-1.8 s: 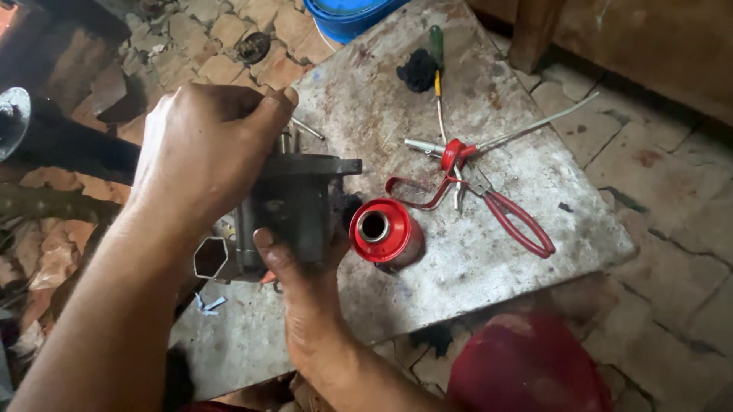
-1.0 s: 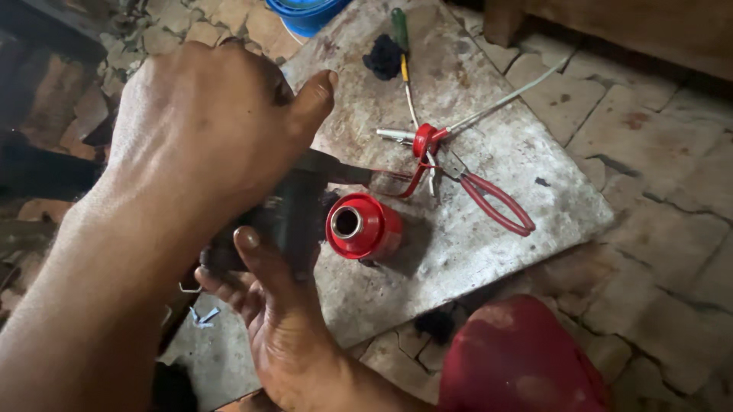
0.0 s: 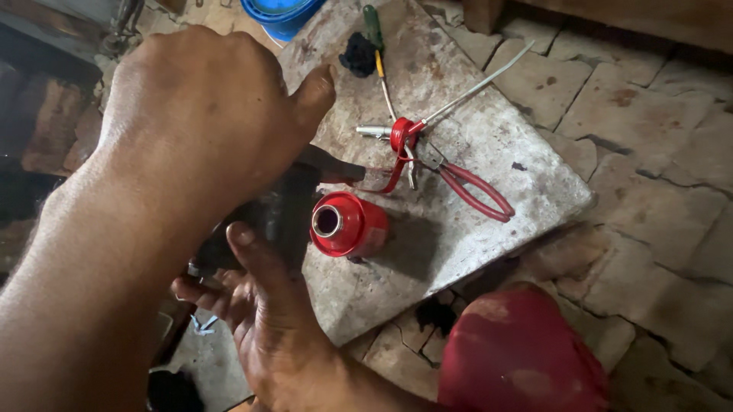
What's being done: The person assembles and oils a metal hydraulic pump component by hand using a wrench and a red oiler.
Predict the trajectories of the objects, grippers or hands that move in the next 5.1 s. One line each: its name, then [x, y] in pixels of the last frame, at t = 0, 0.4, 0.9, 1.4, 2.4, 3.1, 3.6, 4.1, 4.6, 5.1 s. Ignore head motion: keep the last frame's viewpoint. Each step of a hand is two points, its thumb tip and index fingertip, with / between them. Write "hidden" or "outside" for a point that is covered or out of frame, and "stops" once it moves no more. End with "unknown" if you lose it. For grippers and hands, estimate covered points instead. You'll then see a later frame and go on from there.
dark metal hydraulic pump: [273, 215] [279, 212] [276, 210] [252, 201] [210, 190] [223, 211] [235, 188] [253, 183] [277, 198] [288, 213]
left hand: [322, 86]/[230, 119] [339, 85]/[240, 112] [337, 90]/[240, 115] [318, 103]/[221, 107] [229, 76]/[208, 85] [212, 105]/[216, 141] [116, 56]/[190, 114] [242, 123]/[201, 100] [290, 140]/[246, 124] [297, 150]/[250, 138]
right hand: [244, 238]/[215, 215] [256, 231]/[210, 214] [249, 228]/[209, 212] [241, 240]/[213, 220] [234, 257]/[208, 213] [233, 264]/[195, 234] [233, 248]/[184, 231] [277, 229]/[205, 228] [318, 233]/[213, 253] [307, 226]/[212, 261]

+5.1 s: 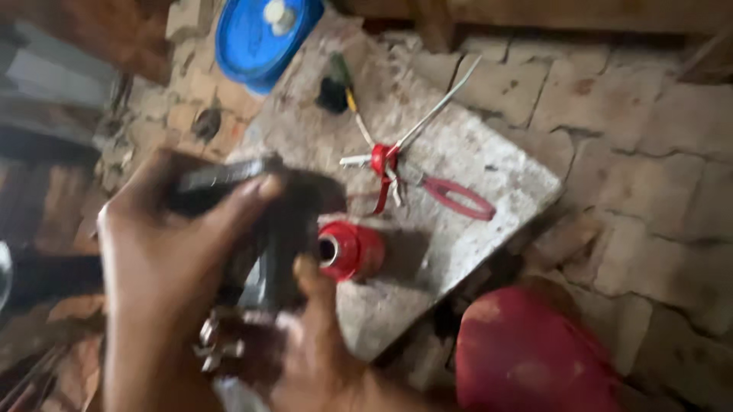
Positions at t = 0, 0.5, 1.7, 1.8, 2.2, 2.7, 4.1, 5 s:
dark metal hydraulic pump: [269, 235] [255, 212] [114, 394] [120, 404] outside outside [230, 311] [215, 322]
long steel ring wrench: [292, 258] [292, 258] [292, 258] [292, 258] [292, 258] [207, 249] [156, 26] [117, 87]
left hand: [262, 174]/[220, 172] [243, 159]/[209, 153] outside outside outside [11, 390]/[4, 391] [126, 294]/[190, 253] [114, 315]/[181, 261]
right hand: [291, 245]/[207, 293] [284, 244]/[204, 265] [240, 392]/[260, 313] [254, 385]/[264, 321] outside [181, 251]/[186, 217] outside outside

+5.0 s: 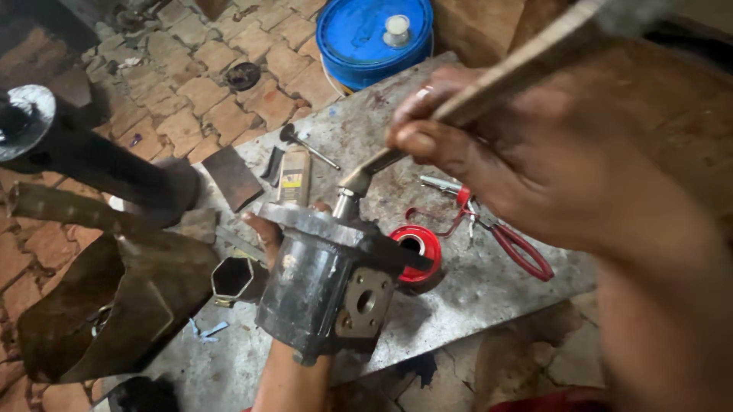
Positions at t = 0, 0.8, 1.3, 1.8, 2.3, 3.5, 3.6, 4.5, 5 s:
dark metal hydraulic pump: [329, 280] [335, 260] [314, 246] [307, 230] [284, 229] [291, 263] [289, 254] [289, 267] [236, 279]
long steel ring wrench: [487, 92] [483, 111] [440, 154] [426, 159] [437, 117] [457, 107] [459, 109] [457, 109] [350, 172]
left hand: [236, 232]/[318, 214] [243, 216]/[322, 200] [215, 218]/[283, 184] [205, 211]/[271, 175] [183, 211]/[248, 179] [194, 218]/[255, 205] [194, 214]/[255, 198] [188, 219]/[247, 212] [208, 202]/[269, 201]
right hand: [404, 147]/[398, 133] [481, 100]/[433, 130] [460, 144]/[418, 153] [425, 147]/[391, 153] [414, 113]/[395, 126] [395, 120]/[379, 129] [391, 125]/[374, 124] [419, 108]/[385, 125] [367, 158]/[336, 164]

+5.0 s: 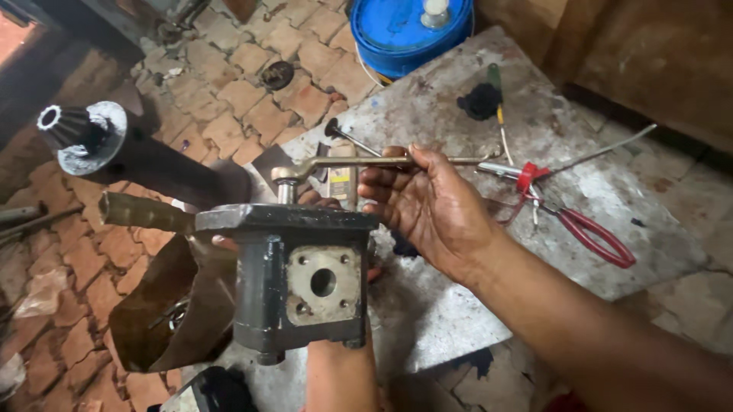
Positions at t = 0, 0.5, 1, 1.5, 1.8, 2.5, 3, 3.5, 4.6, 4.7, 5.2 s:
dark metal hydraulic pump: [295, 275] [289, 299] [275, 268] [298, 244] [329, 257] [490, 205] [528, 169] [519, 167] [345, 280] [341, 271] [376, 190]
long steel ring wrench: [389, 161] [372, 166] [571, 79] [560, 216] [517, 212] hidden hidden hidden [503, 204] stops
left hand: [264, 200]/[321, 197] [279, 188]/[336, 186] [184, 232]/[243, 204] [188, 242]/[245, 211] [209, 241]/[288, 195] [585, 146]/[498, 124] [648, 102]/[533, 98] [647, 97]/[545, 79] [283, 240]/[335, 216] [281, 230]/[330, 209] [244, 247]/[244, 229]
right hand: [418, 146]/[386, 155] [406, 147]/[378, 161] [556, 67]/[521, 85] [527, 150]/[553, 169] [489, 202]/[509, 190] [567, 130]/[502, 127] [592, 117]/[530, 98] [577, 114]/[519, 102] [347, 236]/[370, 228] [340, 227]/[372, 225] [366, 151]/[390, 146]

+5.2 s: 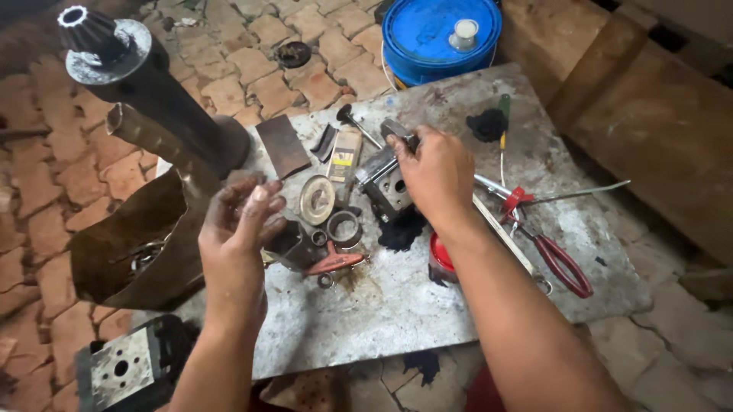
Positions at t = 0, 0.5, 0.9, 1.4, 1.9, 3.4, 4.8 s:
dark metal hydraulic pump: [389, 177] [392, 170] [372, 160] [362, 162] [376, 177] [378, 317] [378, 317]
left hand: [258, 193]/[257, 177] [279, 198]/[270, 179] [283, 201]/[274, 185] [295, 199]/[285, 186] [279, 198]/[274, 188] [303, 254]/[300, 226] [319, 277]/[312, 249]
right hand: [390, 139]/[412, 141] [386, 143]/[404, 137] [390, 155]/[393, 140] [353, 164]/[375, 135] [353, 161]/[371, 148] [448, 190]/[453, 169] [546, 242]/[561, 211]

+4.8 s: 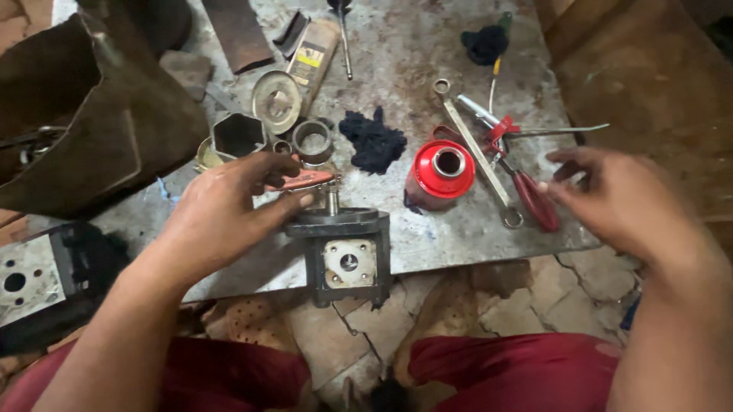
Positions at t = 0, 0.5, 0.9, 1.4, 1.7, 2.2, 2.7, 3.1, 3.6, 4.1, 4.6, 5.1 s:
red oiler top with handle and long spout: [502, 130] [502, 130] [502, 130] [520, 131] [531, 129] [557, 149] [487, 141] [459, 153] [459, 149] stops
left hand: [304, 202]/[294, 167] [299, 198]/[292, 164] [303, 205]/[293, 167] [283, 222]/[271, 182] [265, 245]/[256, 200] [283, 215]/[276, 183] [314, 158]/[309, 127] [323, 168]/[313, 133] [317, 175]/[307, 137] [318, 175]/[303, 134] [316, 176]/[301, 139] [316, 174]/[303, 128]
right hand: [546, 192]/[559, 164] [405, 186]/[401, 151] [387, 138]/[369, 116] [542, 148]/[547, 115] [562, 138]/[564, 121] [592, 169]/[590, 137] [547, 167]/[536, 136] [509, 163]/[494, 136] [514, 147]/[497, 138] [509, 143]/[499, 138] [504, 152]/[500, 135] [459, 220]/[470, 182]

